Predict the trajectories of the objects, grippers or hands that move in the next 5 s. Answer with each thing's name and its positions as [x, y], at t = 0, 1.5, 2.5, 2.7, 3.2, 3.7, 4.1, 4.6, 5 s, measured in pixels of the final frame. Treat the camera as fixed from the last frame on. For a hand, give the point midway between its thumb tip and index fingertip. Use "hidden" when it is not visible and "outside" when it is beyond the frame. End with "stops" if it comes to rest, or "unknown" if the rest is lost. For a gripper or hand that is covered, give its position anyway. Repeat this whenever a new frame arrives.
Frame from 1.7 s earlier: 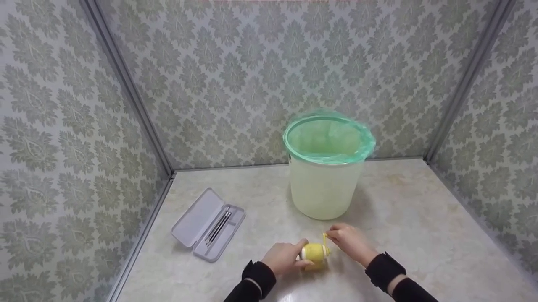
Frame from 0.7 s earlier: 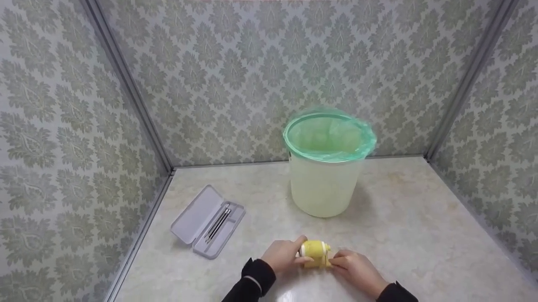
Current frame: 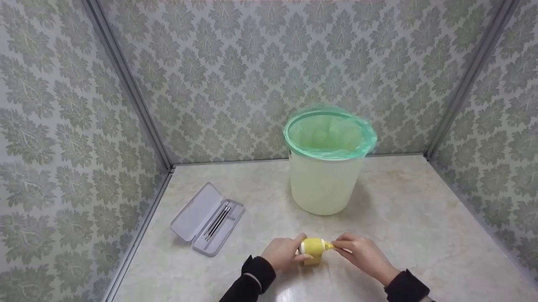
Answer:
right hand: [327, 245] [323, 250] [322, 252] [322, 255] [326, 263] [329, 259] [329, 250] [327, 239] [323, 229]

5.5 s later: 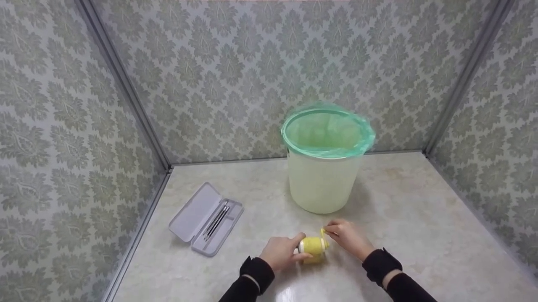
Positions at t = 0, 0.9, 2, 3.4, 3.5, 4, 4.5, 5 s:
right hand: [320, 230] [324, 260] [324, 235] [323, 259] [323, 260] [328, 256] [323, 230] [320, 229]

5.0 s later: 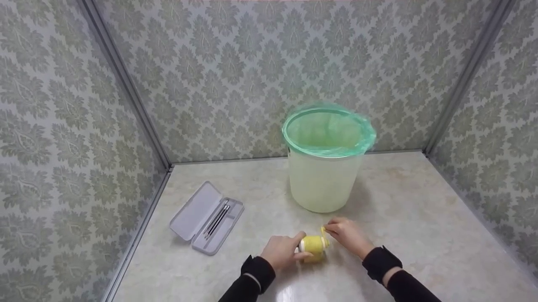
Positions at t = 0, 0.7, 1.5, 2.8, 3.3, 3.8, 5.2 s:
right hand: [320, 228] [322, 255] [328, 257] [319, 231] [323, 249] [323, 252] [311, 246]

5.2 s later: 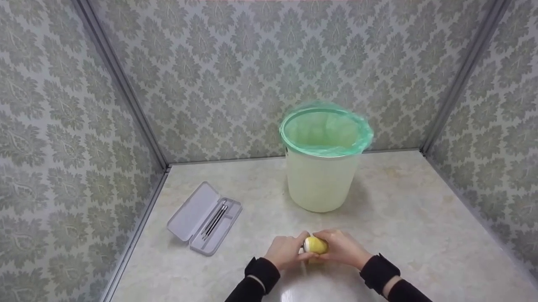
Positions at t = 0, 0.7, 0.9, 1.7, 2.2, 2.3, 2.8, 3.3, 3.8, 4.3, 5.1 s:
left hand: [306, 245] [300, 247] [293, 249] [289, 250] [289, 250] [289, 250] [289, 251] [289, 252] [290, 253] [290, 254] [284, 253]

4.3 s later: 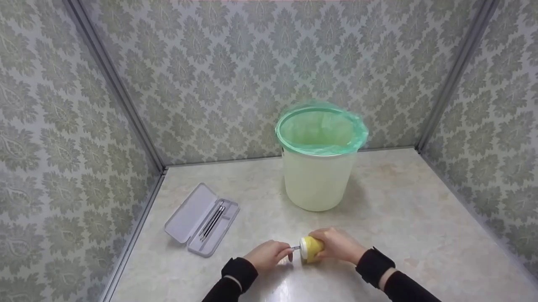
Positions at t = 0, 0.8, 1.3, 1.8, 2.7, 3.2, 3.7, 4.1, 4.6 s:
dark pencil: [291, 248] [288, 249] [283, 250] [277, 251] [280, 244] [286, 238] [293, 237] [299, 235] [301, 236]
left hand: [288, 254] [282, 253] [275, 256] [268, 256] [274, 250] [282, 246] [290, 245] [295, 245] [299, 244]
right hand: [308, 246] [308, 245] [308, 246] [308, 245] [308, 245] [308, 243] [306, 238] [301, 227] [298, 226]

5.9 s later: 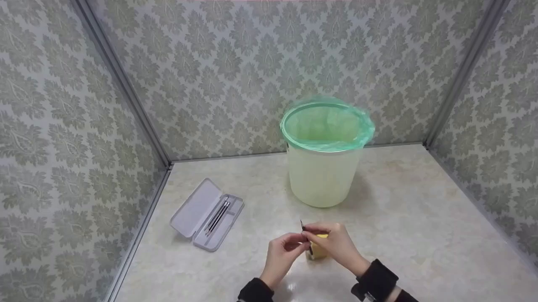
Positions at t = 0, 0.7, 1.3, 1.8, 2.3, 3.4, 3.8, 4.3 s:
dark pencil: [307, 237] [306, 237] [293, 231] [295, 236] [295, 249] [285, 251] [280, 250] [272, 250]
left hand: [305, 238] [303, 237] [292, 231] [289, 232] [286, 245] [276, 255] [270, 254] [263, 254]
right hand: [298, 229] [296, 228] [295, 237] [299, 240] [305, 244] [290, 245] [282, 245] [272, 245]

